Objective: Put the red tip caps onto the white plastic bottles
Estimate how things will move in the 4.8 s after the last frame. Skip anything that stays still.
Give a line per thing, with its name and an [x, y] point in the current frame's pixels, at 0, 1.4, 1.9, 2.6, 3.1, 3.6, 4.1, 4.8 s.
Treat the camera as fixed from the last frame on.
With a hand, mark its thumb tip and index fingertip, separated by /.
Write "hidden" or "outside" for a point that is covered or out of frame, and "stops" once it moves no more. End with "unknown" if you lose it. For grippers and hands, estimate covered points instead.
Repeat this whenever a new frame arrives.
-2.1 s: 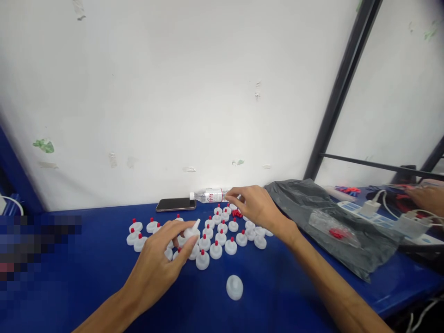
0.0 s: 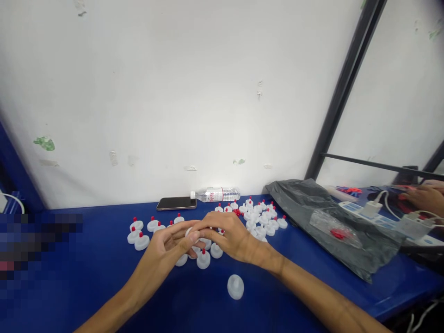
white plastic nozzle lid: [193, 237] [224, 262] [222, 265] stops
white plastic nozzle lid: [235, 287] [235, 287] [235, 285] [196, 232] [196, 235] [196, 235] [194, 231] [192, 228]
small red tip cap: hidden hidden hidden hidden hidden [237, 205] [204, 219] [199, 233]
left hand: [198, 231]/[202, 222] [191, 229]/[199, 229] [197, 236]/[202, 241] [201, 239]/[199, 226] [200, 239]/[199, 228] [200, 239]/[199, 228] [199, 236]/[197, 223] [201, 235]/[195, 216]
right hand: [198, 232]/[189, 234] [222, 259]/[216, 259] [232, 284]/[231, 279] [225, 203]/[224, 204] [240, 213]/[240, 214] [238, 204]/[237, 207] [201, 224]/[200, 220] [197, 233]/[192, 237]

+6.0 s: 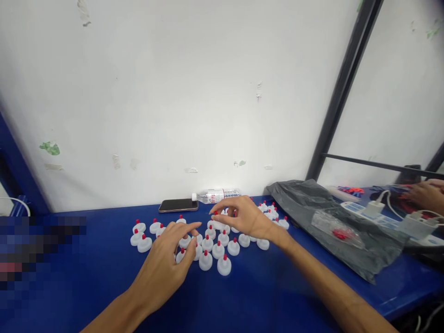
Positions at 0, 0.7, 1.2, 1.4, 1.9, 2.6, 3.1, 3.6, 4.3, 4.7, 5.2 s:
white plastic nozzle lid: hidden hidden [252, 226] [227, 217] [213, 231] [193, 233] stops
left hand: [196, 238]/[201, 224] [192, 243]/[203, 238] [192, 243]/[203, 240] [197, 246]/[203, 226] [201, 246]/[203, 229] [198, 235]/[199, 229] [200, 239]/[202, 224] [201, 240]/[204, 228] [200, 237]/[199, 222] [201, 238]/[200, 221] [204, 238]/[204, 225]
right hand: [213, 218]/[209, 215] [228, 223]/[231, 223] [256, 225]/[254, 226] [229, 214]/[231, 216] [212, 222]/[212, 225] [240, 212]/[238, 211] [241, 214]/[241, 215] [238, 209]/[239, 211] [207, 228]/[202, 222] [201, 236]/[200, 232] [197, 241]/[192, 242]

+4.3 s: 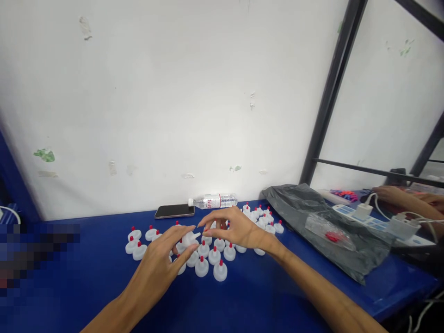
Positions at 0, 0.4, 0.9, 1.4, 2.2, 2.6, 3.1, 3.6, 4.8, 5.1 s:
white plastic nozzle lid: [189, 240] [190, 240] [188, 242] [186, 244] [219, 228] [217, 234] hidden hidden hidden hidden
white plastic nozzle lid: [259, 251] [259, 251] [259, 251] [259, 251] [259, 251] [259, 251] [259, 251] [255, 249] [195, 242] [195, 242]
left hand: [197, 243]/[196, 228] [198, 244]/[197, 227] [201, 244]/[201, 230] [197, 247]/[199, 235] [186, 239]/[193, 237] [187, 240]/[194, 240] [188, 242]/[194, 243] [189, 244]/[195, 245] [197, 248]/[198, 233] [197, 249]/[198, 234]
right hand: [204, 234]/[199, 228] [198, 242]/[197, 238] [194, 248]/[189, 248] [191, 251]/[186, 251] [213, 226]/[208, 225] [212, 229]/[207, 229] [214, 219]/[214, 219] [258, 244]/[258, 244] [243, 233]/[243, 231] [234, 215]/[236, 218]

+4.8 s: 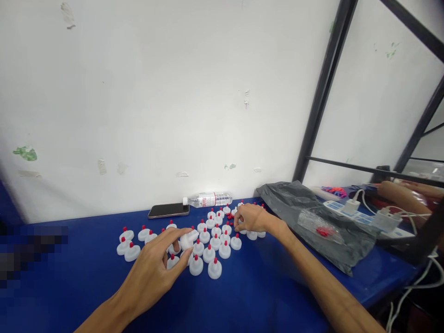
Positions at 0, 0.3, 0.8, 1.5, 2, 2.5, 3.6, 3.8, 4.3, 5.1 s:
white plastic nozzle lid: [188, 240] [188, 241] [189, 242] [185, 239] [185, 245] [237, 214] hidden hidden hidden hidden
white plastic nozzle lid: hidden hidden hidden hidden hidden hidden [236, 219] [206, 229] [186, 239] [188, 240]
small red tip cap: hidden [229, 212] [200, 238] [187, 249] [219, 223] [241, 205] hidden hidden hidden hidden
left hand: [191, 246]/[192, 232] [191, 248]/[192, 233] [193, 250]/[196, 231] [196, 246]/[193, 226] [199, 253]/[198, 238] [185, 235]/[190, 232] [188, 243]/[192, 239] [196, 252]/[194, 228] [190, 243]/[189, 229] [192, 245]/[192, 231]
right hand: [238, 230]/[237, 229] [228, 213]/[231, 216] [200, 238]/[200, 235] [192, 249]/[188, 248] [190, 258]/[184, 258] [229, 212]/[226, 210] [236, 215]/[238, 217] [213, 227]/[213, 227] [229, 217]/[226, 216] [226, 199]/[223, 199]

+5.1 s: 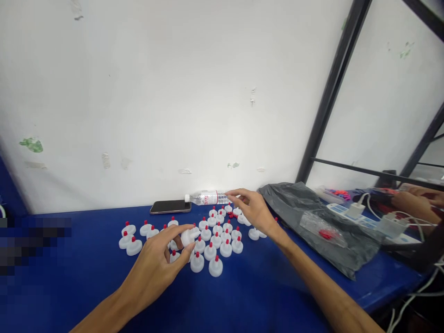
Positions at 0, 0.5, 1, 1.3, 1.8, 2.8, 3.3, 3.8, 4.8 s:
white plastic nozzle lid: [189, 237] [190, 237] [189, 239] [188, 244] [187, 252] [243, 218] hidden hidden hidden
white plastic nozzle lid: [254, 234] [254, 234] [254, 234] [254, 234] [254, 234] [254, 234] [249, 230] [190, 251] [190, 249]
small red tip cap: [226, 194] [202, 227] [198, 236] hidden hidden hidden hidden hidden hidden
left hand: [194, 242]/[193, 228] [196, 241]/[195, 229] [194, 242]/[196, 227] [200, 250]/[203, 232] [201, 260]/[203, 247] [188, 250]/[197, 247] [189, 250]/[198, 246] [196, 255]/[200, 248] [192, 252]/[199, 244]
right hand: [229, 198]/[225, 197] [199, 234]/[197, 231] [194, 240]/[194, 239] [188, 258]/[187, 258] [193, 259]/[187, 264] [233, 211]/[236, 215] [248, 227]/[250, 227] [200, 252]/[199, 250] [232, 216]/[229, 214]

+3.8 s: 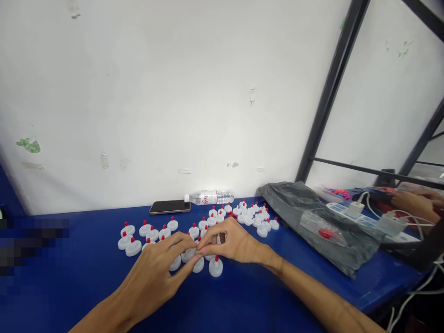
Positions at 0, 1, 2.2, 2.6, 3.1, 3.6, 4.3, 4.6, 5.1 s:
white plastic nozzle lid: [190, 252] [190, 249] [189, 245] [190, 243] [190, 242] [189, 241] [189, 250] [195, 241] [248, 221]
small red tip cap: hidden hidden [216, 211] [201, 234] [202, 234] [197, 243] hidden hidden hidden
left hand: [196, 255]/[200, 248] [191, 252]/[199, 244] [190, 248]/[197, 238] [190, 247]/[197, 237] [191, 246]/[201, 238] [197, 245]/[201, 234] [193, 261]/[195, 249] [197, 244]/[197, 232] [191, 239]/[194, 236]
right hand: [200, 253]/[199, 250] [232, 216]/[229, 214] [219, 213]/[215, 214] [204, 238]/[195, 230] [202, 240]/[194, 233] [196, 248]/[192, 245] [192, 263]/[189, 261] [199, 249]/[199, 245] [246, 218]/[246, 218]

